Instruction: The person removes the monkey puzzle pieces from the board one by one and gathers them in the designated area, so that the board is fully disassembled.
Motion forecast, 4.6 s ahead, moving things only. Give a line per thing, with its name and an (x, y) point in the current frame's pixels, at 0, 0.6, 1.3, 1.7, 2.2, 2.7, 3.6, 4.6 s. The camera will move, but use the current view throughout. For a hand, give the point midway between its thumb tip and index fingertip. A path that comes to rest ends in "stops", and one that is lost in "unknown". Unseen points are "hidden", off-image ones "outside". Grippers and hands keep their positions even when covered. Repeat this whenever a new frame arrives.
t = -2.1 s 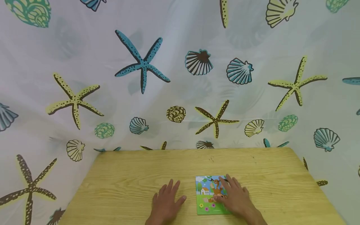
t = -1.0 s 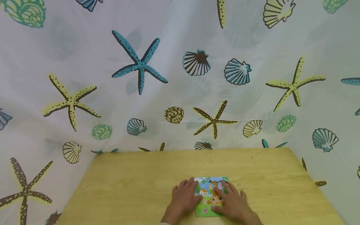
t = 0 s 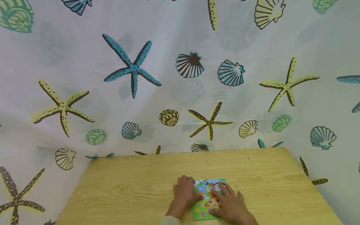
puzzle piece with sky and leaves: (199, 184) (199, 184) (198, 183) (191, 181) (159, 185) stops
left hand: (188, 182) (188, 179) (185, 175) (177, 172) (150, 174) (149, 174) (189, 179) (194, 179)

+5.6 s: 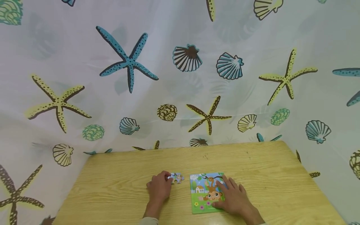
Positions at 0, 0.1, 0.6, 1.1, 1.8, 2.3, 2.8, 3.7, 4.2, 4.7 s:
puzzle piece with tree branch: (218, 178) (218, 178) (218, 178) (218, 178) (218, 178) (218, 178) (218, 178) (218, 178) (206, 171) (183, 177)
left hand: (164, 170) (162, 171) (158, 172) (175, 168) (203, 176) (203, 173) (205, 176) (204, 171) (194, 165) (173, 165)

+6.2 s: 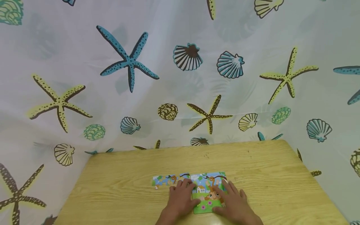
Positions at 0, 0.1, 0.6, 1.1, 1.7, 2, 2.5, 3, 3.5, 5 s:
puzzle piece with house: (199, 190) (199, 190) (199, 190) (201, 189) (172, 191) (158, 196) stops
left hand: (188, 184) (188, 184) (188, 185) (188, 182) (160, 178) (147, 183) (145, 186) (170, 183) (193, 183) (201, 181)
right hand: (200, 188) (200, 189) (199, 189) (199, 189) (199, 189) (199, 190) (199, 190) (198, 189) (205, 186) (208, 186)

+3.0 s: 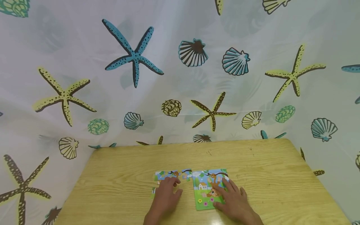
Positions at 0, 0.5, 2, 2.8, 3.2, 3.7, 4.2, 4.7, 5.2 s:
puzzle piece with monkey face: (212, 189) (212, 189) (212, 189) (212, 189) (216, 186) (212, 184) (180, 188) (173, 190) (173, 190)
left hand: (172, 179) (195, 179) (203, 178) (204, 178) (204, 177) (200, 170) (172, 172) (167, 176) (181, 174)
right hand: (200, 185) (207, 182) (210, 183) stops

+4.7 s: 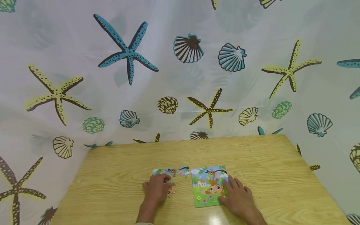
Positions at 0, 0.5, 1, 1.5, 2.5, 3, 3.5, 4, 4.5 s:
puzzle piece with monkey eye and tree: (220, 185) (220, 185) (220, 185) (220, 185) (205, 179) (187, 182) (185, 184) hidden hidden
left hand: (164, 174) (178, 171) (202, 174) (207, 175) (193, 169) (175, 173) (174, 175) (182, 176) (192, 183)

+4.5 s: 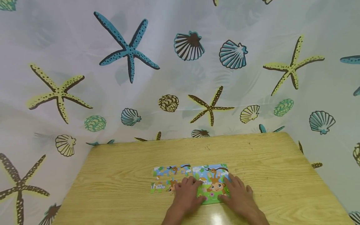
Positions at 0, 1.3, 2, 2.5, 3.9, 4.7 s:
green puzzle piece with flowers: (203, 197) (198, 196) (156, 202) (155, 204) (152, 206) (152, 206)
green puzzle piece with pink flower: (213, 197) (213, 197) (213, 197) (213, 197) (213, 197) (201, 195)
left hand: (193, 181) (186, 179) (150, 185) (148, 185) (200, 184) (188, 183)

